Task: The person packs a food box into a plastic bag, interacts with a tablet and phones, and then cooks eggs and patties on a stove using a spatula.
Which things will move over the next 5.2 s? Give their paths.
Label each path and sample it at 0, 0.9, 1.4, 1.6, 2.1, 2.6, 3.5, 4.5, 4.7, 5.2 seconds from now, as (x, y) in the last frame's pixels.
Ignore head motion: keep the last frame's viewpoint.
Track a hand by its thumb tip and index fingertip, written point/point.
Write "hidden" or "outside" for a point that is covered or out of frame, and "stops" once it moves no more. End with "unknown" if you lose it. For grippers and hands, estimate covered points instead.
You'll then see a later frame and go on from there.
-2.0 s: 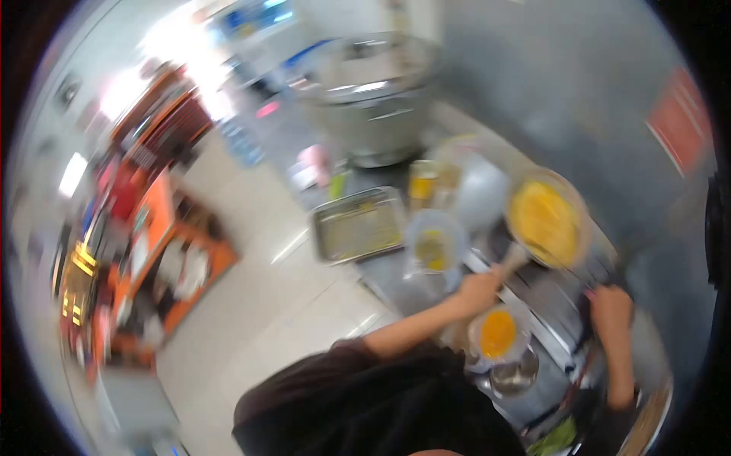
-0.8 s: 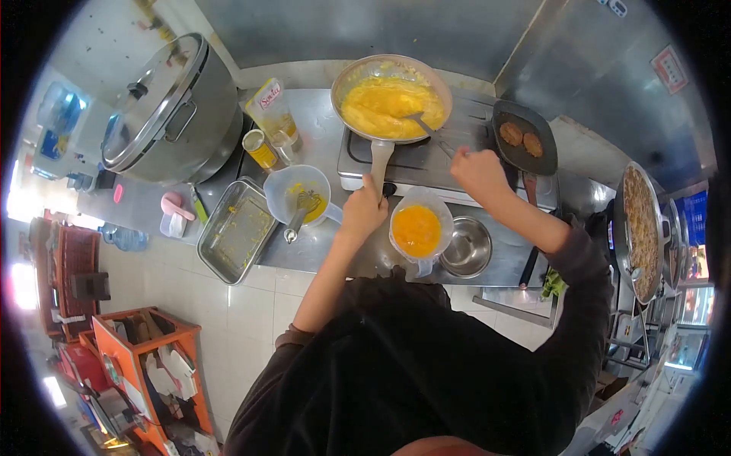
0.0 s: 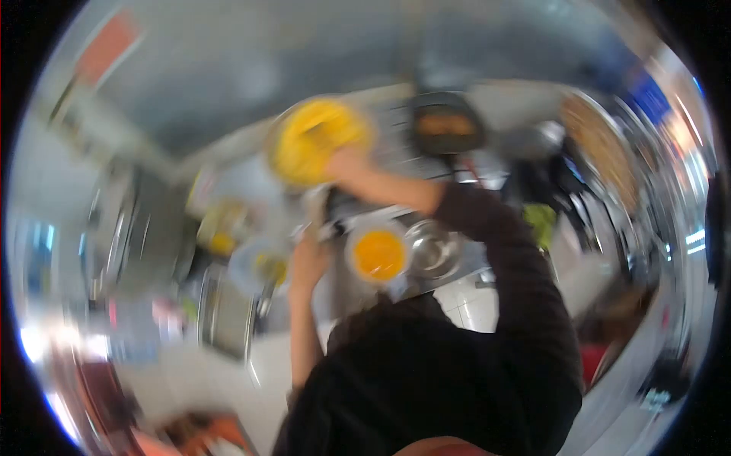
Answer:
metal slotted spatula: (324, 139) hidden hidden hidden hidden (338, 140) hidden (351, 158) (364, 176) (372, 154)
right hand: (333, 173)/(335, 173) (354, 211)/(356, 204) (341, 181)/(342, 174) (358, 193)/(358, 190) (383, 202)/(380, 199) (346, 177)/(347, 176) (367, 193)/(366, 191) (372, 186)/(372, 182) (400, 196)/(396, 191) (407, 176)/(397, 158)

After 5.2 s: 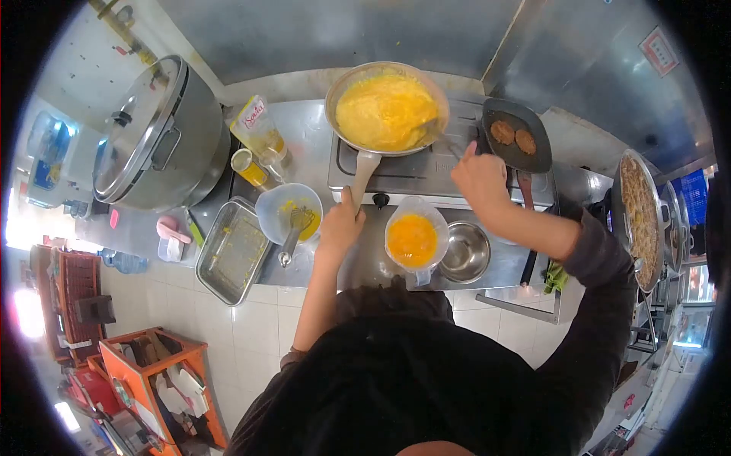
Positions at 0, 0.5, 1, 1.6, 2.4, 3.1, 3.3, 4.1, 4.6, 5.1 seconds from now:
metal slotted spatula: (447, 141) (404, 109) (380, 149) stops
black slotted spatula: (529, 267) (529, 267) (529, 267) (538, 234) (548, 149) (541, 144) (543, 143) (555, 148) (540, 148) (539, 145)
left hand: (360, 212)/(346, 190) (361, 212)/(349, 186) (365, 210)/(355, 187) (368, 216)/(358, 197) (551, 237)/(548, 217) (543, 234)/(547, 219) (542, 234)/(546, 218) (541, 238)/(543, 226) (536, 242)/(539, 231) (535, 242)/(538, 230)
right hand: (479, 178)/(475, 157) (434, 137)/(433, 120) (403, 210)/(409, 178) (526, 264)/(544, 255) (563, 170)/(562, 170) (563, 158)/(560, 157) (565, 154)/(562, 153) (574, 162)/(571, 162) (563, 165)/(557, 160) (561, 161)/(559, 158)

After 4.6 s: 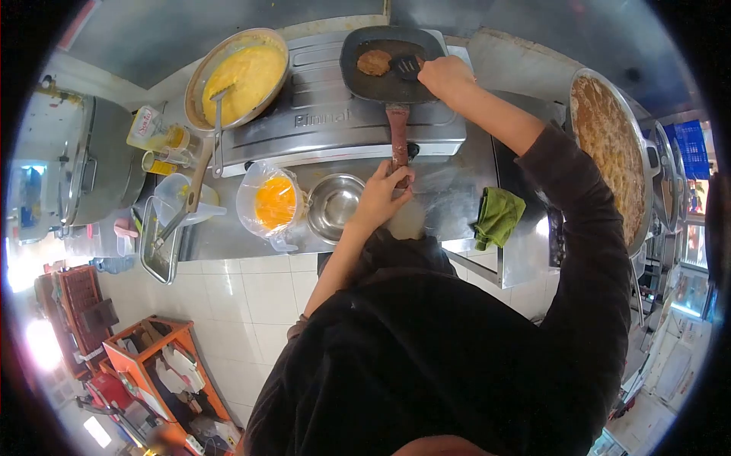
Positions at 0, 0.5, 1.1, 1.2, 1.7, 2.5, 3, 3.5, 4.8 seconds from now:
black slotted spatula: (411, 70) (408, 67) (408, 66) (408, 67) (409, 64) (418, 66) (412, 65) (425, 72) (360, 62)
right hand: (449, 85)/(440, 80) (446, 80)/(443, 77) (442, 79)/(442, 79) (442, 75)/(442, 75) (445, 73)/(445, 71) (443, 69)/(452, 67) (445, 72)/(447, 75) (454, 84)/(460, 76) (395, 55)/(398, 54)

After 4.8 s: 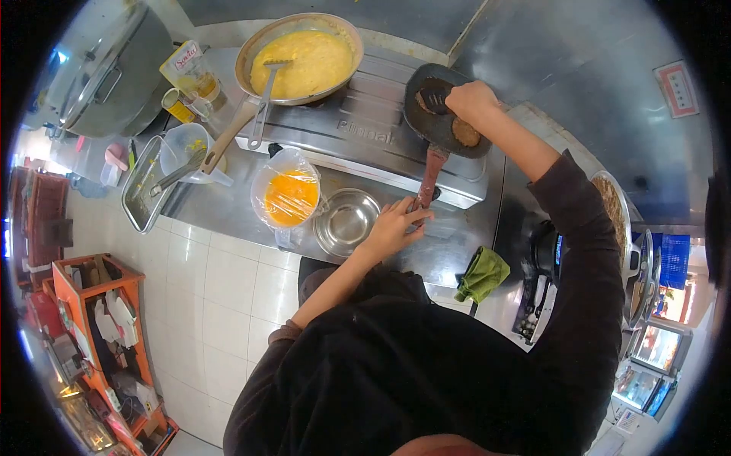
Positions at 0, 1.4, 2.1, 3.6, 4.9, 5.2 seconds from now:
black slotted spatula: (437, 101) (445, 122) (439, 105) (501, 133) (485, 152) (488, 136)
brown meat patty: (426, 101) (433, 119) (429, 102) stops
right hand: (467, 109)/(469, 108) (481, 146)/(480, 144) (472, 124)/(473, 123) (518, 154)/(520, 152) (498, 159)/(509, 158) (515, 146)/(523, 149)

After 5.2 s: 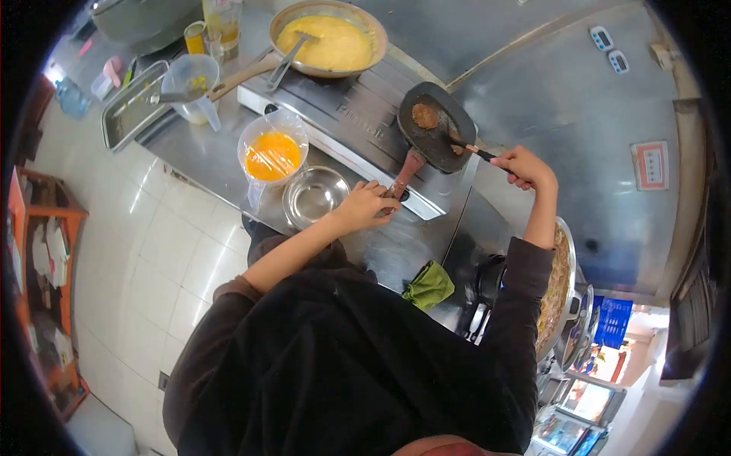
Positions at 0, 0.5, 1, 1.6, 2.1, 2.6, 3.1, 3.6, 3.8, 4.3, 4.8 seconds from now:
black slotted spatula: (473, 149) (461, 169) (464, 144) (490, 138) (498, 139) (489, 144) (473, 141) (471, 149) (469, 153) (466, 164) hidden
square grill pan with brown handle: (437, 128) (431, 128) (430, 128) (427, 128) (427, 128) (430, 128) (456, 132) (472, 149) stops
brown meat patty: (456, 142) (446, 139) (449, 130) (451, 127) (456, 126) (447, 130) (456, 156) stops
left hand: (387, 218)/(396, 208) (386, 216)/(394, 208) (384, 216)/(394, 208) (384, 216)/(392, 208) (385, 217)/(390, 209) (385, 216)/(394, 208) (392, 219)/(401, 210) (396, 224)/(408, 220) stops
right hand: (495, 161)/(499, 168) (481, 175)/(489, 174) (488, 156)/(495, 157) (511, 145)/(513, 153) (516, 145)/(517, 153) (515, 152)/(516, 161) (482, 157)/(488, 154) (467, 183)/(471, 178) (474, 194)/(477, 188) (481, 180)/(485, 170) (469, 170)/(471, 166)

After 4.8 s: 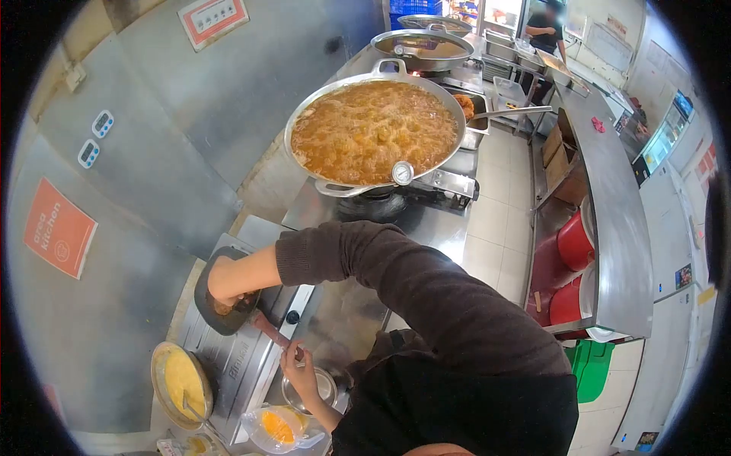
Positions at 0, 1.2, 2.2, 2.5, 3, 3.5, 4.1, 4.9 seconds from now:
black slotted spatula: hidden hidden (247, 298) (247, 303) (250, 277) (237, 279) (229, 285) (221, 313)
brown meat patty: (237, 293) (237, 293) (224, 304) (220, 307) (228, 281) (226, 290) (226, 290) hidden
right hand: (240, 291)/(237, 290) (257, 281)/(256, 279) (266, 294)/(269, 287) (269, 296)/(272, 286) (269, 273)/(275, 270) (249, 274)/(254, 268) (246, 274)/(242, 270) (231, 299)/(229, 295)

